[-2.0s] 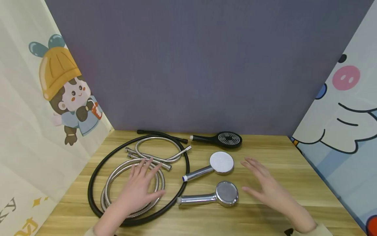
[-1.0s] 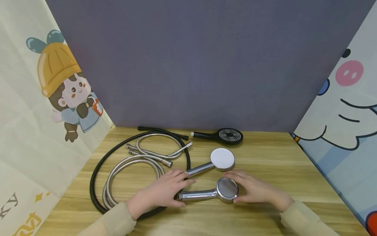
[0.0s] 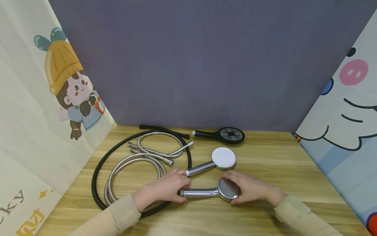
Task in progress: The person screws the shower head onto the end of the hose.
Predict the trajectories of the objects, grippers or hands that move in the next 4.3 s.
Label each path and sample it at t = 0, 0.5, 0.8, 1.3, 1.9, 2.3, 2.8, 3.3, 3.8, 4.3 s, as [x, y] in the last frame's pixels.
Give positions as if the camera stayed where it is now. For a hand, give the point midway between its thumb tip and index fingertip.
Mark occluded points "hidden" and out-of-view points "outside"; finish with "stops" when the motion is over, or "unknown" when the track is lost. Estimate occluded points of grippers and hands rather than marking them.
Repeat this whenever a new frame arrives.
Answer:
chrome shower head: [216, 192] [217, 186] [218, 179] [221, 167] [222, 158] [221, 157] [217, 152] [215, 142] [213, 139] [212, 138]
left hand: [188, 198] [188, 189] [188, 182] [191, 170] [191, 162] [192, 165] [191, 167] [191, 165] [192, 162] [191, 161]
right hand: [228, 192] [229, 186] [231, 180] [235, 167] [240, 157] [242, 152] [245, 143] [244, 138] [238, 140] [228, 142]

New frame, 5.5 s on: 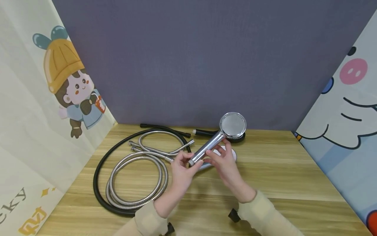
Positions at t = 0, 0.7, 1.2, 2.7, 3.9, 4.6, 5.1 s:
chrome shower head: [219, 136] [222, 138] [225, 140] [239, 140] [241, 143] stops
left hand: [200, 161] [204, 163] [207, 163] [187, 162] [168, 156] [168, 160] [170, 162]
right hand: [215, 145] [221, 144] [225, 145] [238, 143] [241, 146] stops

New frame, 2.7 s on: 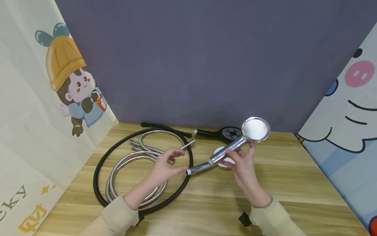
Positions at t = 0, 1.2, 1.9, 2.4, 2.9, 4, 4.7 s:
left hand: [187, 162] [169, 156] [169, 160] [170, 162] [170, 161] [172, 154] [174, 153]

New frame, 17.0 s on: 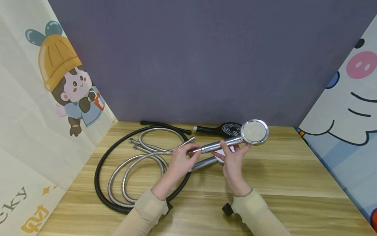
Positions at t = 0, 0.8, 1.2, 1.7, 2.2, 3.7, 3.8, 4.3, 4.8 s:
chrome shower head: [238, 140] [237, 140] [238, 140] [237, 140] [231, 136] [228, 138] [227, 139] [223, 151] [225, 165]
left hand: [202, 150] [203, 152] [203, 152] [202, 152] [194, 147] [189, 148] [189, 148] [184, 154] [185, 164]
right hand: [238, 139] [238, 138] [238, 137] [238, 137] [233, 139] [252, 139] [253, 139] [253, 152] [251, 168]

